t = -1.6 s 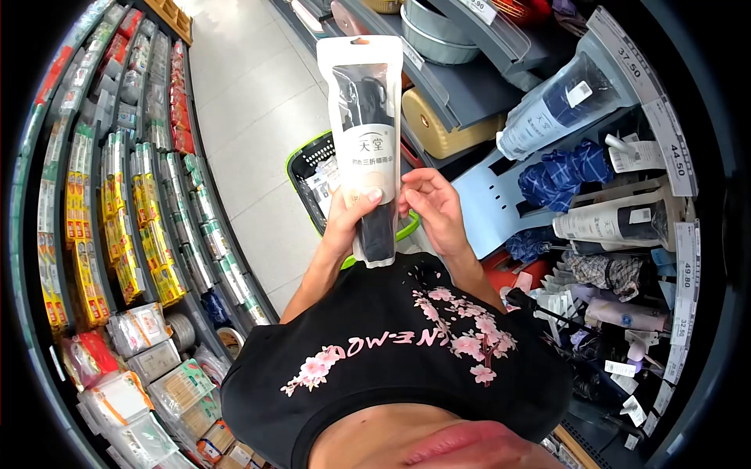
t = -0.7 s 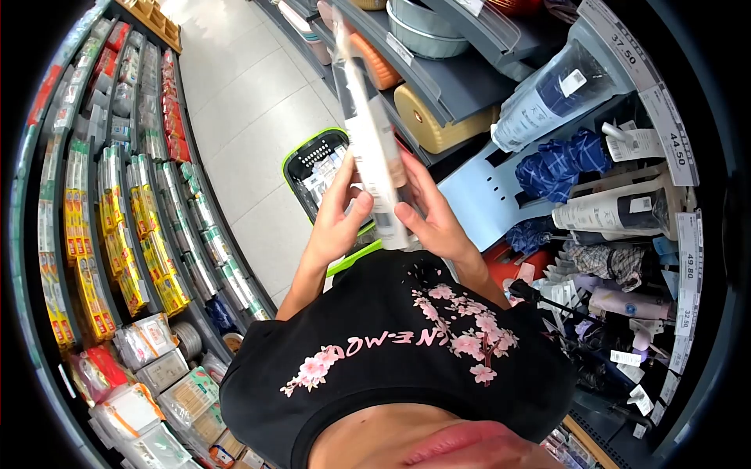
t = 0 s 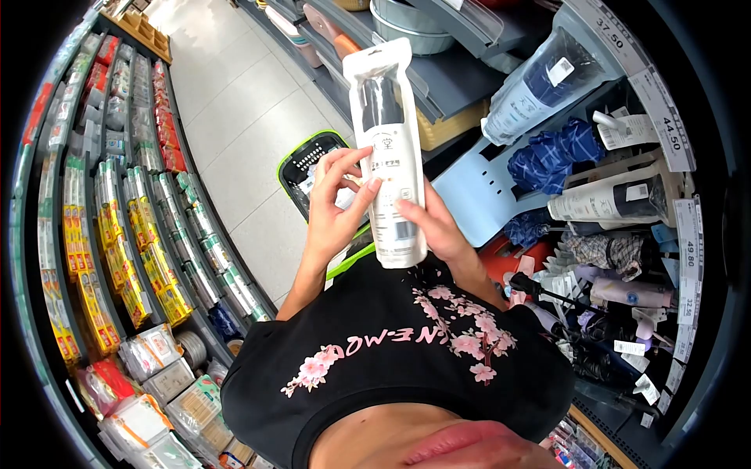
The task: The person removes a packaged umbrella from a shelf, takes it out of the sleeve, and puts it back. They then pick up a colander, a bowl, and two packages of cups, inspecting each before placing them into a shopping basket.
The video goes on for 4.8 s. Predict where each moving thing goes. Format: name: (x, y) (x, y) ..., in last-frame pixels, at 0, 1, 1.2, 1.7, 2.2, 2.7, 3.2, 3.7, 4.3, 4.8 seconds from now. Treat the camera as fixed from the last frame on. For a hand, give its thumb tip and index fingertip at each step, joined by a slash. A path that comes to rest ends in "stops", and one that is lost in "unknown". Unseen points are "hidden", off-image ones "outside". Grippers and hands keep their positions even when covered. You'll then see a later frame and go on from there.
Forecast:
black umbrella in white package: (390, 158) (579, 235) (596, 233) (591, 221) (595, 215) (576, 220) (601, 233) (603, 218) (599, 218) (614, 219)
left hand: (379, 185)/(370, 151) (549, 269)/(567, 235) (574, 268)/(590, 235) (573, 256)/(584, 231) (579, 252)/(588, 230) (557, 255)/(564, 233) (567, 258)/(578, 236) (576, 248)/(587, 226) (571, 248)/(580, 229) (552, 182)/(543, 139)
right hand: (400, 201)/(395, 164) (543, 269)/(581, 255) (569, 268)/(607, 257) (574, 254)/(600, 242) (583, 253)/(611, 243) (569, 259)/(594, 246) (668, 256)/(677, 248) (670, 225)/(681, 225) (663, 222)/(673, 215) (575, 217)/(582, 205)

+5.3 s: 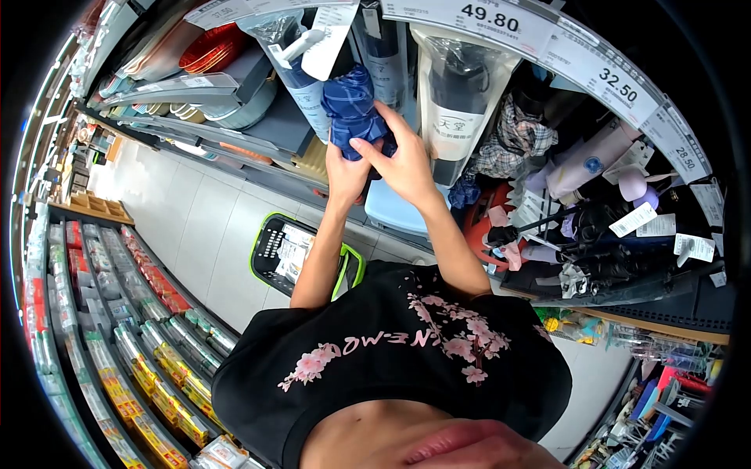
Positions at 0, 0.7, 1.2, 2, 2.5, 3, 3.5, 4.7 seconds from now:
blue plaid folding umbrella: (353, 110) (363, 161) (385, 176) (378, 216) (354, 190) (341, 187) (342, 190) (369, 190)
left hand: (379, 143)/(359, 122) (386, 190)/(366, 169) (401, 211)/(378, 188) (370, 176)/(375, 169) (347, 167)/(351, 150) (348, 188)/(343, 156) (383, 202)/(376, 179) (392, 213)/(373, 185)
right hand: (355, 144)/(379, 103) (353, 176)/(367, 142) (383, 189)/(381, 153) (382, 206)/(362, 197) (366, 245)/(378, 194) (378, 256)/(379, 196) (376, 240)/(390, 202) (347, 195)/(369, 161)

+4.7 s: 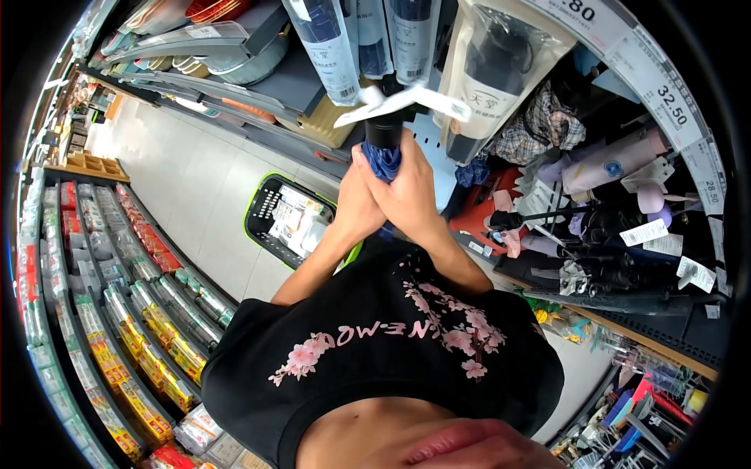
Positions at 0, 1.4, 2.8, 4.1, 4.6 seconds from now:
blue plaid folding umbrella: (384, 158) (399, 174) (392, 113) (399, 126) (397, 123)
left hand: (404, 185)/(386, 154) (336, 3)/outside outside outside outside
right hand: (360, 162)/(387, 128) (379, 145)/(370, 139) (369, 62)/(360, 49) (382, 71)/(373, 75) (374, 68)/(374, 64)

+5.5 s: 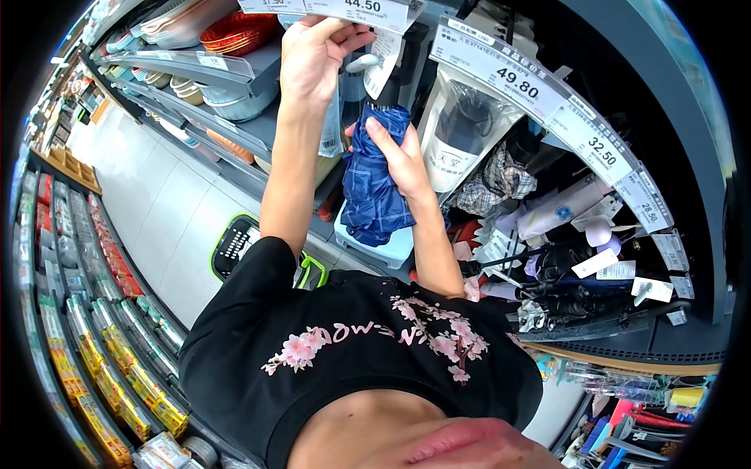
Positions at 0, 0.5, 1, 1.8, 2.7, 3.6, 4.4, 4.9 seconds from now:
blue plaid folding umbrella: (379, 170) (380, 167) (381, 168) (368, 160) (376, 128) stops
navy umbrella in light blue package: (331, 117) (331, 117) (331, 117) (331, 117) (331, 117) (331, 117) (288, 111) (232, 159)
left hand: (332, 17)/(344, 9) (331, 16)/(335, 6) (351, 15)/(343, 4) (360, 139)/(351, 112) (321, 160)/(318, 145) (320, 158)/(307, 135) (292, 201)/(285, 179) (243, 235)/(241, 211)
right hand: (371, 119)/(362, 119) (369, 119)/(366, 113) (372, 118)/(369, 109) (362, 143)/(381, 115) (345, 189)/(362, 181) (343, 173)/(357, 171) (279, 189)/(292, 156) (258, 225)/(262, 198)

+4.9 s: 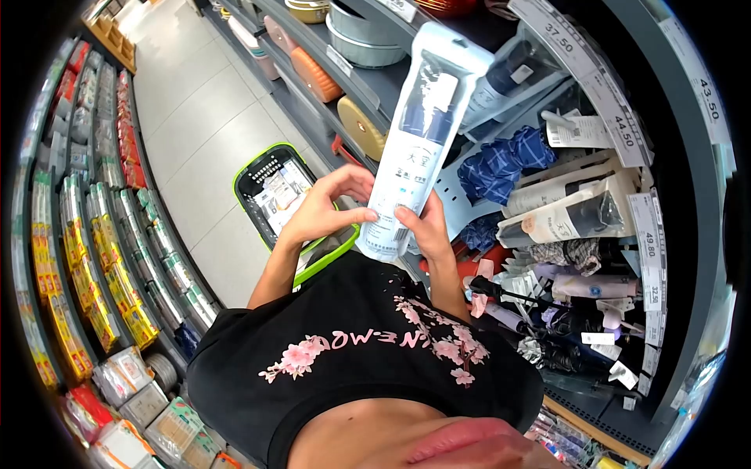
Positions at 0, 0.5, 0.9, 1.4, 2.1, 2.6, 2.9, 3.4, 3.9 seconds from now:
navy umbrella in light blue package: (419, 143) (351, 137) (351, 146) (306, 142) (296, 179) (447, 177) (473, 157) (468, 139) (471, 132)
left hand: (377, 216)/(378, 187) (343, 217)/(344, 162) (339, 217)/(368, 186) (340, 208)/(299, 156) (322, 238)/(271, 190) (468, 126)/(465, 93) (540, 69)/(541, 65) (519, 27)/(524, 22) (509, 33)/(520, 26)
right hand: (394, 210)/(397, 178) (366, 238)/(351, 192) (396, 219)/(386, 194) (326, 256)/(335, 184) (322, 253)/(313, 206) (438, 237)/(430, 207) (467, 210)/(459, 185) (467, 186)/(459, 164) (472, 175)/(465, 151)

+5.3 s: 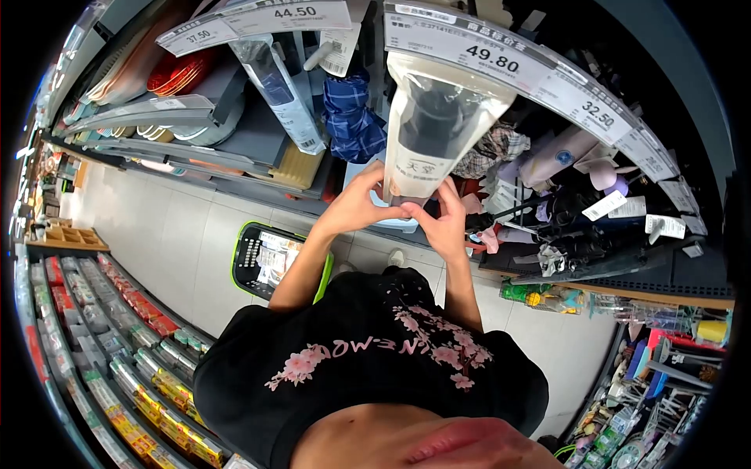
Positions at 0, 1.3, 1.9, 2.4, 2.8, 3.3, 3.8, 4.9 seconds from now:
black umbrella in white package: (428, 138) (247, 326) (250, 299) (243, 286) (224, 278) stops
black shopping basket with green rim and handle: (276, 261) (276, 261) (276, 261) (276, 261) (276, 261) (264, 271) (263, 270) (238, 245)
left hand: (407, 216)/(407, 181) (260, 337)/(264, 331) (263, 307)/(269, 308) (271, 301)/(273, 299) (282, 332)/(290, 340) (281, 361)/(282, 361) (283, 356)/(277, 352) (297, 327)/(297, 329)
right hand: (404, 206)/(416, 177) (277, 302)/(274, 288) (270, 270)/(277, 264) (271, 264)/(280, 253) (287, 315)/(288, 307) (289, 334)/(291, 322) (296, 318)/(296, 312) (309, 288)/(309, 283)

